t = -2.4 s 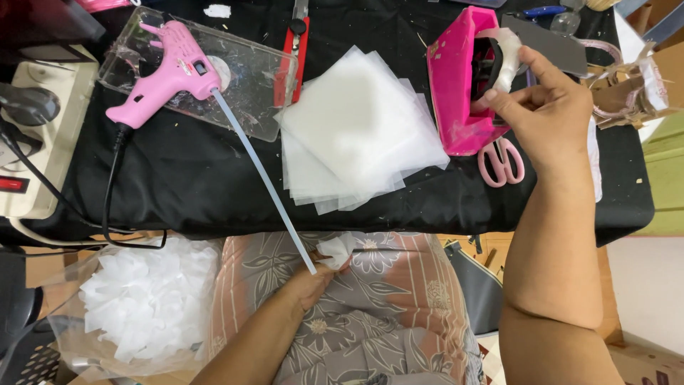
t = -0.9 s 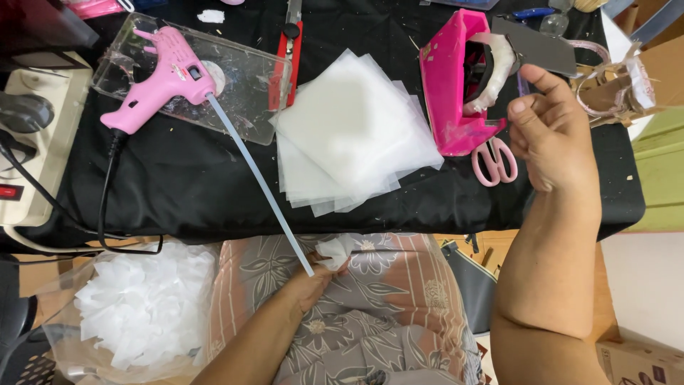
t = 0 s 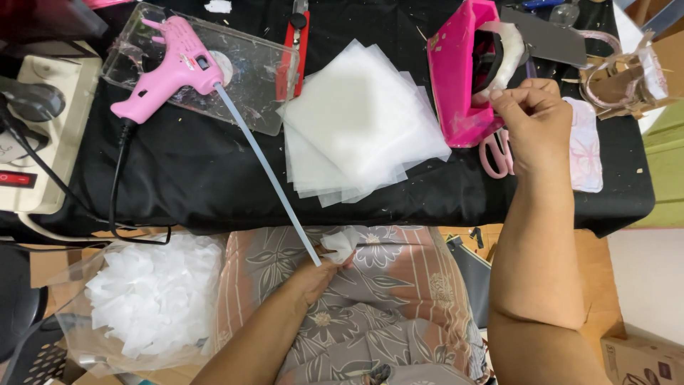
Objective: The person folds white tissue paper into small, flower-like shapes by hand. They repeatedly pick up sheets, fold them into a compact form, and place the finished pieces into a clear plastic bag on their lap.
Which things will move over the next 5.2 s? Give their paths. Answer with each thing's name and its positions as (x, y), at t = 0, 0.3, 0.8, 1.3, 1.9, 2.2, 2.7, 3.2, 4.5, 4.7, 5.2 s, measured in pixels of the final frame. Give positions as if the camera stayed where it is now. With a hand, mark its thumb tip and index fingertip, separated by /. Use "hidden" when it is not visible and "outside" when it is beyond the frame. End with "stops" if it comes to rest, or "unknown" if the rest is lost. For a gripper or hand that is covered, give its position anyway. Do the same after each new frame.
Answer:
folded white tissue paper flower: (340, 245) (338, 244) (336, 244) (336, 244) (336, 243) (336, 242) (334, 243) (335, 241) (306, 326) (300, 317) (399, 375)
roll of clear tape: (509, 59) (508, 59) (505, 61) (508, 60) (496, 50) (491, 54) (491, 54) (491, 54) (491, 54) (491, 54) hidden
strip of clear tape: hidden hidden (498, 98) (505, 97) (493, 113) (494, 106) (498, 104) (494, 105) hidden hidden outside
left hand: (353, 259)/(349, 242) (353, 258)/(348, 241) (351, 255)/(349, 243) (352, 256)/(349, 244) (357, 256)/(347, 249) (358, 252)/(347, 249) (355, 255)/(346, 251) (352, 253)/(341, 250) (340, 326)/(340, 318) (336, 326)/(338, 317) outside
right hand: (494, 91)/(497, 97) (502, 93)/(504, 99) (510, 95)/(505, 105) (519, 104)/(515, 110) (496, 122)/(493, 129) (495, 111)/(485, 130) (501, 105)/(494, 126) (494, 107)/(489, 123) (436, 101)/(437, 111) (474, 172)/(461, 183) outside

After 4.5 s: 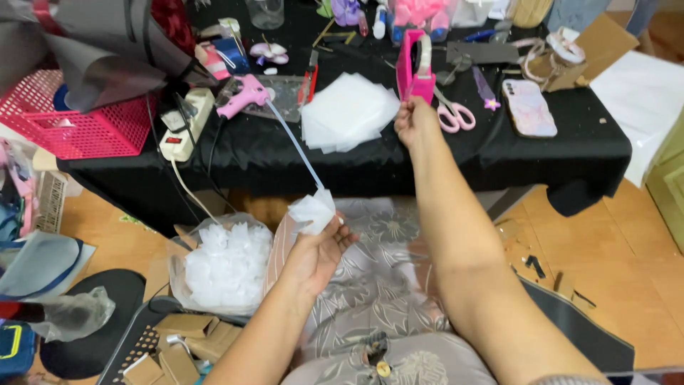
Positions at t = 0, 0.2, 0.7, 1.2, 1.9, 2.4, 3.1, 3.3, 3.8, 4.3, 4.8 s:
folded white tissue paper flower: (313, 211) (307, 198) (363, 206) (371, 213) (371, 219) (369, 222) (389, 235) (392, 217) (389, 222) (391, 231) (390, 209)
left hand: (336, 211)/(338, 210) (331, 206)/(334, 204) (383, 226)/(383, 222) (391, 237)/(385, 231) (384, 236)/(379, 218) (383, 239)/(376, 219) (399, 253)/(372, 214) (388, 231)/(370, 220) (387, 236)/(381, 232) (399, 246)/(392, 237) (383, 228)/(383, 226)
right hand: (410, 93)/(411, 99) (407, 94)/(405, 107) (405, 243)/(411, 247) (395, 244)/(404, 247) (391, 229)/(394, 219) (389, 239)/(394, 231) (389, 254)/(401, 248) (390, 240)/(403, 234) (391, 234)/(393, 233) (394, 237)/(403, 233) (386, 223)/(398, 220)

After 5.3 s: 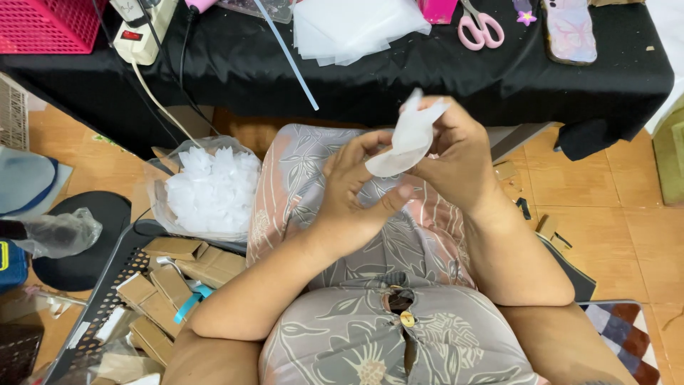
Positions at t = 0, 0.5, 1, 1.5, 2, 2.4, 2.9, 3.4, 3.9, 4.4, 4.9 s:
folded white tissue paper flower: (407, 139) (418, 156) (372, 149) (371, 150) (365, 156) (377, 167) (406, 137) (382, 144) (386, 146) (376, 148) (374, 140)
left hand: (415, 191)/(410, 156) (420, 213)/(416, 185) (369, 171)/(373, 184) (361, 165)/(368, 151) (356, 165)/(361, 156) (369, 170)/(374, 159) (374, 163)/(340, 108) (348, 150)/(349, 150) (372, 160)/(371, 156) (376, 161)/(377, 158) (339, 152)/(344, 148)
right hand: (386, 160)/(411, 105) (381, 176)/(435, 65) (402, 227)/(420, 90) (380, 167)/(398, 151) (405, 212)/(412, 180) (413, 181)/(402, 149) (419, 143)/(423, 137) (420, 145)/(421, 142) (370, 201)/(402, 134) (371, 188)/(405, 129) (412, 137)/(431, 111)

